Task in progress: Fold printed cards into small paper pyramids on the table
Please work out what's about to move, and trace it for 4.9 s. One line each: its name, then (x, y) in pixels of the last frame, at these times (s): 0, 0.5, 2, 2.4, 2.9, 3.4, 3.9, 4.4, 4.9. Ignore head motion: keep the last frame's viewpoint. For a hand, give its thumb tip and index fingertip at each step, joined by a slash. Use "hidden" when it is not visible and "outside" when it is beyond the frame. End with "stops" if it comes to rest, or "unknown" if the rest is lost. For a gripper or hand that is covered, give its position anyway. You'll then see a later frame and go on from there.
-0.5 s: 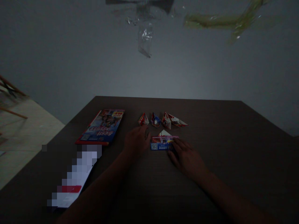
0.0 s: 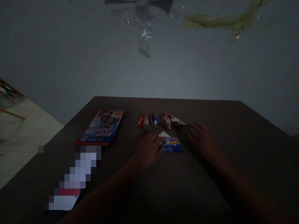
left hand: (163, 146)/(163, 141) (163, 148)/(164, 143) (163, 149)/(163, 142) (159, 145)/(158, 139) (158, 143)/(157, 138) (159, 147)/(159, 142) (161, 144)/(161, 144) (163, 144)/(163, 144) (164, 151)/(166, 146)
right hand: (186, 131)/(185, 125) (181, 128)/(181, 128) (174, 146)/(168, 139) (177, 143)/(173, 137) (176, 143)/(172, 136) (175, 144)/(172, 136) (175, 145)/(172, 134) (177, 144)/(174, 135) (180, 143)/(178, 143)

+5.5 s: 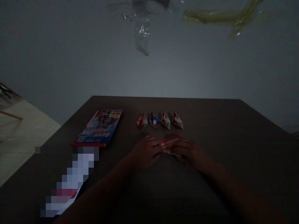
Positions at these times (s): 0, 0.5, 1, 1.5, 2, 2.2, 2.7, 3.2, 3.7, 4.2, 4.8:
left hand: (162, 154)/(164, 152) (163, 157)/(166, 157) (164, 153)/(165, 154) (165, 153)/(165, 153) (164, 152)/(160, 145) (163, 153)/(160, 147) (159, 151)/(156, 148) (163, 154)/(160, 153) (165, 155)/(160, 151) (161, 153)/(156, 148) (166, 156)/(159, 147)
right hand: (175, 155)/(170, 155) (170, 158)/(166, 158) (169, 157)/(166, 157) (169, 157)/(168, 156) (169, 158)/(165, 155) (169, 157)/(166, 156) (169, 157)/(166, 155) (170, 158)/(166, 155) stops

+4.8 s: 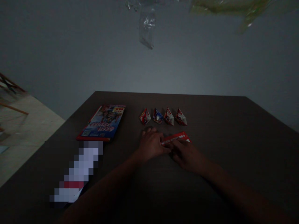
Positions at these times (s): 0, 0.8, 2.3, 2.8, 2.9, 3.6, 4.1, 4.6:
red and blue printed card: (174, 139) (174, 139) (174, 143) (177, 148) (177, 150) (175, 148) (172, 145) (171, 144)
left hand: (170, 151)/(162, 142) (162, 145)/(162, 143) (175, 158)/(175, 148) (173, 146)/(175, 145) (173, 145)/(175, 145) (169, 143)/(170, 143) (170, 150)/(171, 148) (172, 152)/(172, 149)
right hand: (176, 154)/(169, 150) (175, 153)/(171, 151) (187, 140)/(181, 138) (188, 139)/(182, 137) (188, 138)/(182, 137) (190, 152)/(182, 148) (181, 153)/(180, 154) (179, 151)/(179, 152)

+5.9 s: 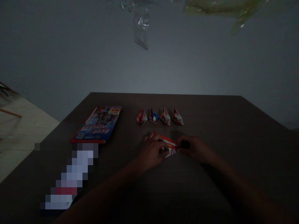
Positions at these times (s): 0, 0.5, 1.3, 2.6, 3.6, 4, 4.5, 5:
red and blue printed card: (169, 146) (169, 144) (171, 146) (176, 150) (169, 145) (168, 141) stops
left hand: (168, 153)/(170, 151) (169, 153)/(169, 151) (167, 152)/(169, 151) (168, 157)/(170, 157) (165, 158)/(164, 150) (161, 150)/(162, 148) (164, 147)/(163, 146) (163, 145)/(162, 145)
right hand: (178, 150)/(178, 147) (173, 152)/(176, 147) (183, 144)/(181, 143) (181, 143)/(176, 137) (179, 149)/(174, 147) (180, 148)/(176, 148) (177, 145)/(176, 144) (176, 142)/(175, 141)

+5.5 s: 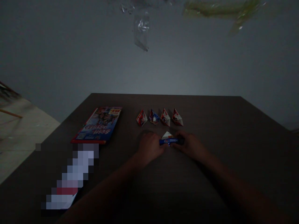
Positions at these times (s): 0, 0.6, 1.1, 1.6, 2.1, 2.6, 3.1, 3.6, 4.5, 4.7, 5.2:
left hand: (167, 145)/(160, 144) (167, 144)/(158, 144) (162, 145)/(154, 146) (155, 146)/(151, 148) (154, 146)/(157, 139) (161, 147)/(160, 145) (161, 145)/(162, 143) (162, 146)/(162, 145) (163, 145)/(163, 143) (162, 145)/(164, 143) (160, 145)/(163, 144)
right hand: (173, 144)/(174, 138) (175, 143)/(175, 136) (179, 143)/(180, 136) (185, 144)/(185, 138) (185, 143)/(182, 138) (180, 144)/(180, 140) (179, 145)/(176, 135) (179, 145)/(176, 134) (181, 142)/(178, 137) stops

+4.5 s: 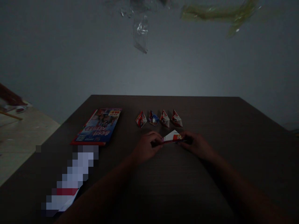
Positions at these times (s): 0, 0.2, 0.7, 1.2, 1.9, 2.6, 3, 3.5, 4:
red and blue printed card: (172, 138) (172, 138) (171, 141) (169, 145) (166, 149) (165, 149) (164, 147) (163, 144) (162, 144)
left hand: (163, 146)/(163, 144) (162, 146)/(164, 144) (159, 146)/(162, 145) (159, 147)/(162, 147) (164, 152)/(165, 153) (163, 150)/(164, 144) (162, 147)/(160, 146) (160, 139)/(158, 141) (164, 147)/(160, 141)
right hand: (180, 143)/(177, 138) (180, 144)/(177, 138) (179, 143)/(176, 139) (176, 149)/(173, 146) (170, 156)/(167, 154) (170, 153)/(167, 150) (168, 152)/(163, 150) (167, 148)/(163, 146) (168, 150)/(164, 149)

